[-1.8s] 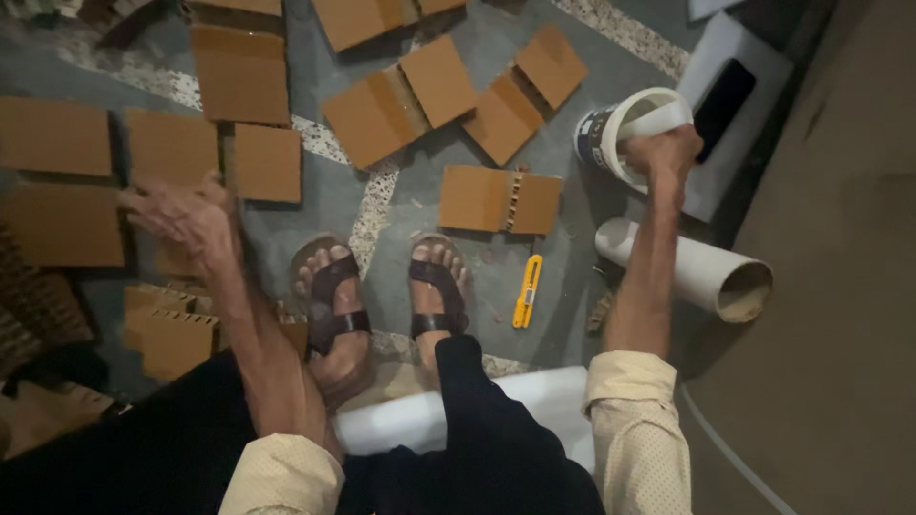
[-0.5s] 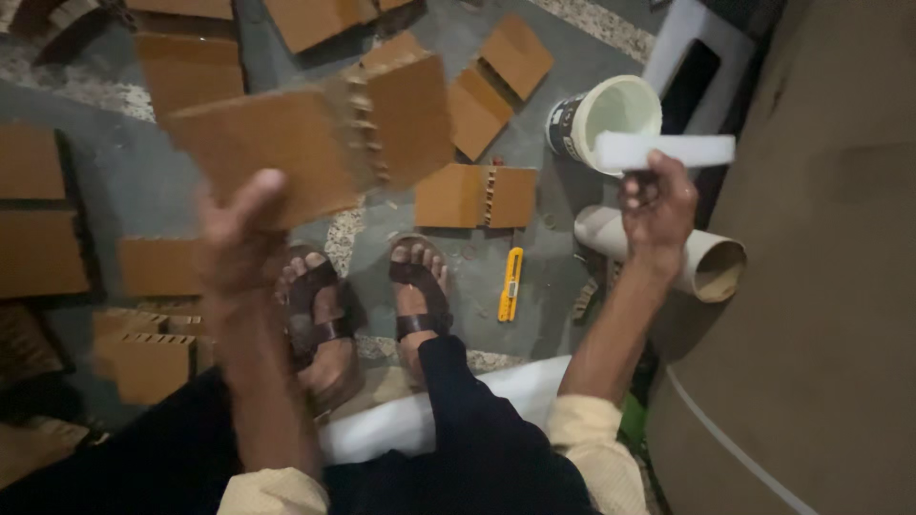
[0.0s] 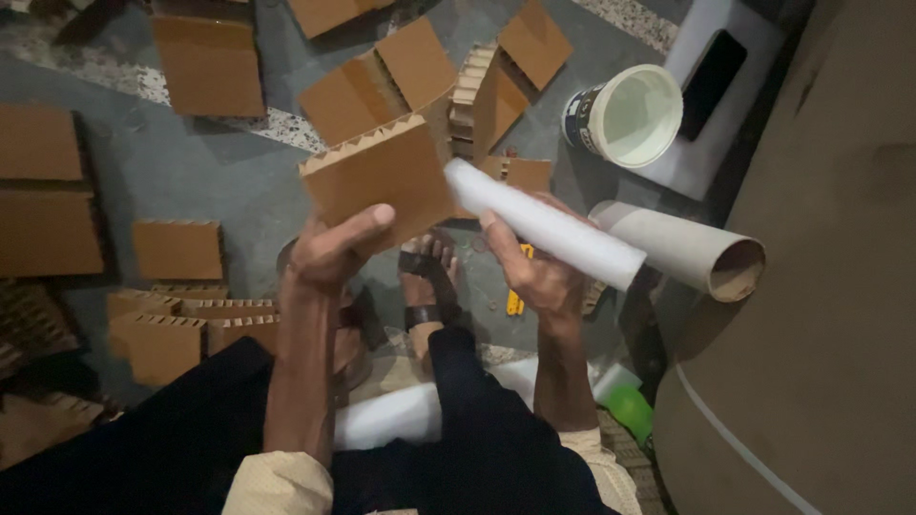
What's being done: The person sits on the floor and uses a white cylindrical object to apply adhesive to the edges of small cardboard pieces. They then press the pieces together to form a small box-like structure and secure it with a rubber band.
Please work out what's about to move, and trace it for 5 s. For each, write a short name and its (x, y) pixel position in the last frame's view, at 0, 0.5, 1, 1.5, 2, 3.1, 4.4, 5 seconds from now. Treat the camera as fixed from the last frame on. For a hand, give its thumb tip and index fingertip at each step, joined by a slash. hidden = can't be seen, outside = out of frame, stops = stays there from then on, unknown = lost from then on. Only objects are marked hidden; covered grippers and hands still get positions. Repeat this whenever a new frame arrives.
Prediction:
white foam strip: (544, 225) (531, 168) (533, 252) (527, 204) (551, 209) (523, 278) (531, 257) (501, 293)
hinged honeycomb cardboard piece: (408, 157) (426, 166) (431, 161) (434, 183) (439, 184) (450, 171) (445, 185) (429, 191)
left hand: (381, 217)/(394, 169) (407, 217)/(413, 185) (390, 211)/(404, 181) (416, 226)/(415, 192) (418, 227)/(416, 187) (433, 214)/(431, 197) (431, 226)/(424, 194) (423, 224)/(413, 193)
right hand: (487, 214)/(498, 198) (480, 150)/(495, 137) (501, 239)/(502, 231) (480, 187)/(491, 176) (502, 192)/(514, 180) (485, 250)/(498, 233) (492, 238)/(504, 226) (490, 273)/(481, 239)

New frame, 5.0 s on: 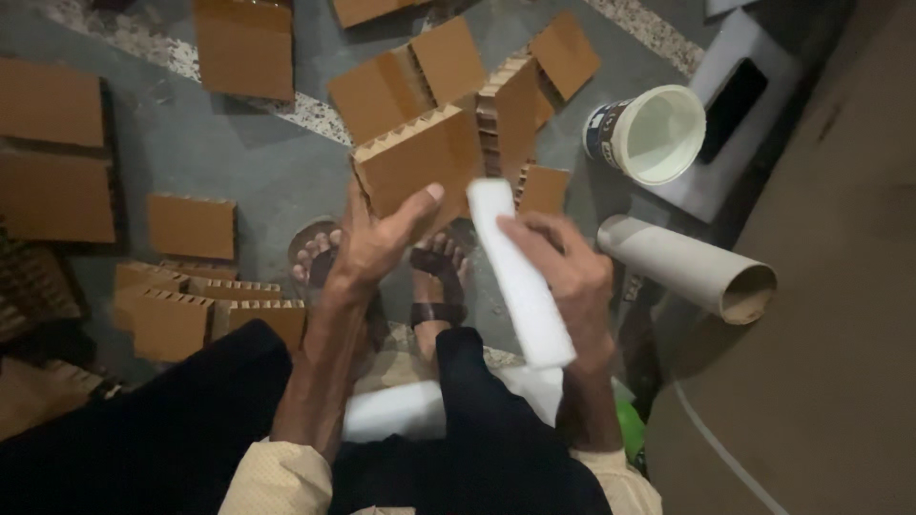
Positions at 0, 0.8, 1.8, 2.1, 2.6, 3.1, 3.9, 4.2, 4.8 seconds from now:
white foam strip: (520, 275) (586, 257) (667, 190) (685, 191) (666, 125) (729, 155) (651, 227) (651, 189) (586, 253)
hinged honeycomb cardboard piece: (448, 147) (371, 174) (381, 192) stops
hinged honeycomb cardboard piece: (54, 150) (54, 150) (54, 150) (54, 150) (109, 143) (126, 129) (538, 134) (520, 163) (511, 139)
left hand: (434, 190)/(425, 155) (353, 193)/(340, 157) (132, 142)/(10, 157) (29, 139)/outside (59, 141)/(18, 179) (44, 146)/(37, 142) (467, 168)/(474, 130) (475, 214)/(494, 172) (445, 176)/(457, 136)
right hand: (508, 252)/(503, 209) (544, 238)/(555, 218) (619, 185)/(645, 175) (651, 186)/(656, 177) (642, 133)/(667, 133) (706, 153)/(704, 154) (586, 209)/(637, 192) (590, 168)/(600, 160) (548, 238)/(564, 231)

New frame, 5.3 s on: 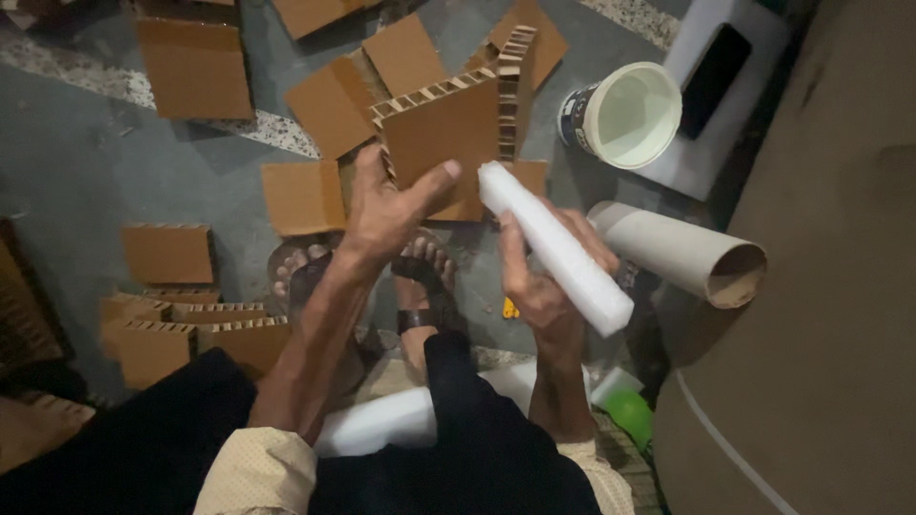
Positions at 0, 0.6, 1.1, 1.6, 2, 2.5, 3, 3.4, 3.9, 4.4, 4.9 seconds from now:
white foam strip: (555, 248) (561, 199) (579, 175) (593, 193) (563, 258) (625, 223) (613, 238) (592, 229) (582, 243) (596, 209) (592, 200)
hinged honeycomb cardboard piece: (458, 139) (457, 155) (459, 152) (458, 150) (443, 135) (440, 143) (431, 137) (443, 141) (440, 143) (446, 146) (470, 166)
left hand: (450, 167)/(448, 151) (455, 184)/(435, 164) (456, 178)/(452, 159) (453, 177)/(444, 157) (434, 159)/(429, 145) (422, 162)/(414, 147) (418, 160)/(405, 145) (426, 163)/(418, 150) (423, 162)/(414, 146) (415, 183)/(411, 155) (440, 204)/(444, 179)
right hand: (506, 216)/(515, 207) (511, 173)/(526, 169) (528, 168)/(544, 162) (527, 172)/(556, 165) (525, 240)/(536, 231) (617, 209)/(641, 182) (602, 224)/(622, 201) (588, 228)/(610, 199) (576, 261)/(607, 221) (594, 219)/(603, 204) (575, 234)/(584, 218)

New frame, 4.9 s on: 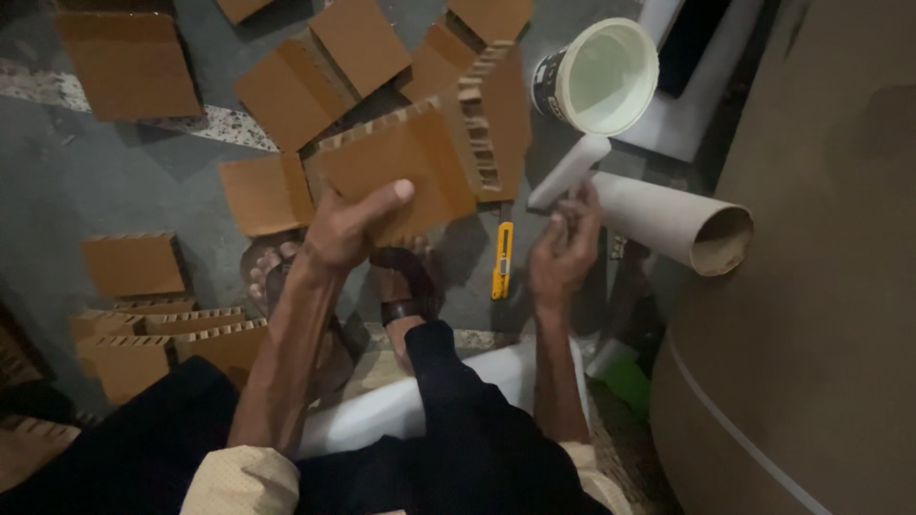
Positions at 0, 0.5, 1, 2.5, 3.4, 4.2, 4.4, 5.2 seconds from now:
hinged honeycomb cardboard piece: (429, 150) (453, 152) (373, 150) (384, 255) (281, 199) (398, 171) (410, 176) (402, 152)
thin rubber band: hidden hidden hidden (457, 188) (429, 200) (406, 156) (396, 159) (396, 167)
left hand: (400, 195)/(405, 166) (427, 187)/(407, 163) (444, 234)/(299, 161) (279, 233)/(330, 214) (172, 230)/(313, 137) (432, 249)/(379, 123) (445, 248)/(394, 138) (455, 201)/(384, 140)
right hand: (555, 212)/(563, 194) (489, 204)/(507, 181) (406, 225)/(436, 204) (461, 185)/(455, 193) (466, 194)/(457, 192) (410, 202)/(418, 100) (407, 206)/(395, 105) (422, 184)/(438, 115)

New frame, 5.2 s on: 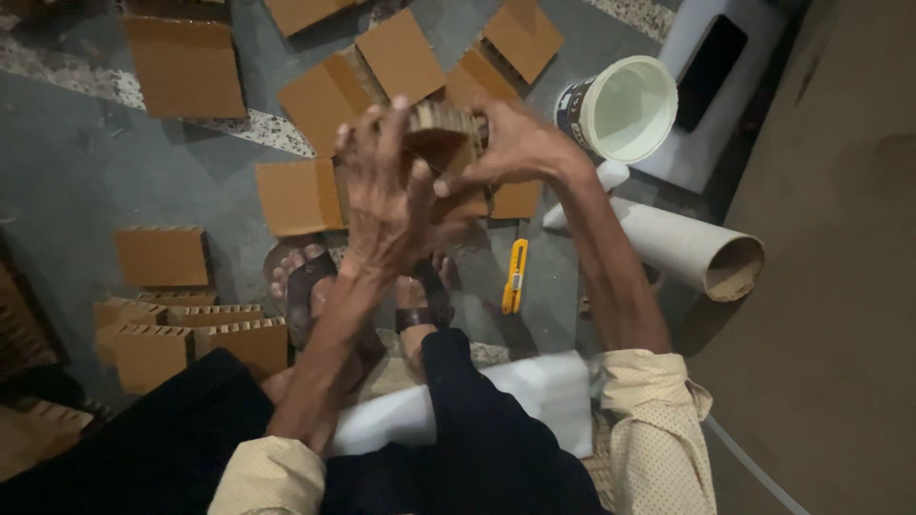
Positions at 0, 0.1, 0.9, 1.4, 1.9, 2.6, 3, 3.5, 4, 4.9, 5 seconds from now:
hinged honeycomb cardboard piece: (437, 157) (432, 141) (430, 119) (431, 130) (429, 123) (403, 211) hidden hidden hidden hidden hidden
hinged honeycomb cardboard piece: (183, 49) (183, 49) (183, 49) (183, 49) (183, 49) (184, 40) (223, 51) (353, 122) (416, 170) (447, 207) (447, 209)
thin rubber band: (429, 172) (422, 163) (403, 135) (406, 145) (415, 136) hidden hidden hidden hidden hidden hidden
left hand: (485, 207)/(428, 142) (483, 182)/(396, 122) (381, 110)/(294, 70) (357, 112)/(311, 56) (371, 143)/(361, 117) (210, 78)/(123, 66) (218, 115)/(205, 68) (315, 137)/(309, 81) (405, 173)/(375, 121) (466, 226)/(423, 174) (465, 228)/(424, 174)
right hand: (453, 190)/(469, 125) (439, 197)/(465, 106) (453, 151)/(486, 108) (447, 159)/(483, 118) (455, 175)/(447, 175) (449, 188)/(474, 197) (555, 7)/outside (407, 145)/(414, 141) (435, 197)/(449, 188) (504, 258)/(503, 248) (510, 259)/(512, 249)

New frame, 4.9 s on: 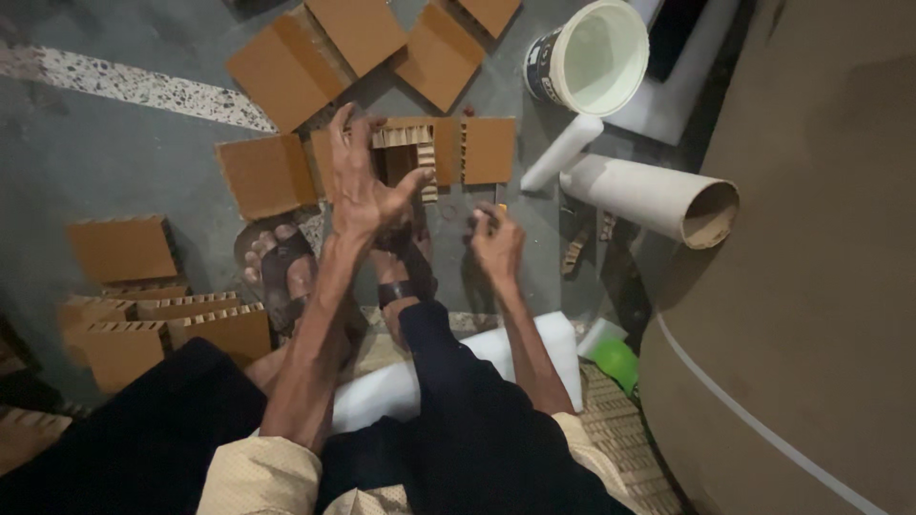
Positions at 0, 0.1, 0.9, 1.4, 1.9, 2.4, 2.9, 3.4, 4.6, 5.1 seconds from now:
hinged honeycomb cardboard piece: (405, 153) (406, 156) (404, 153) (401, 152) (400, 147) (403, 149) (407, 152) (407, 158) (439, 157) (368, 188)
thin rubber band: hidden hidden (449, 215) (419, 160) (415, 166) (396, 185) (394, 191) (393, 191) (420, 177) hidden
left hand: (429, 175)/(378, 122) (428, 178)/(379, 122) (428, 176)/(379, 119) (409, 168)/(376, 112) (414, 171)/(406, 166) (341, 141)/(368, 156) (362, 164)/(371, 119) (356, 167)/(362, 128) (403, 169)/(385, 147) (331, 156)/(318, 124)
right hand: (474, 210)/(473, 201) (481, 212)/(482, 202) (460, 207)/(460, 208) (435, 166)/(434, 161) (429, 170)/(430, 165) (445, 195)/(441, 164) (425, 212)/(442, 112) (415, 201)/(436, 154) (445, 185)/(449, 175) (439, 229)/(433, 196)

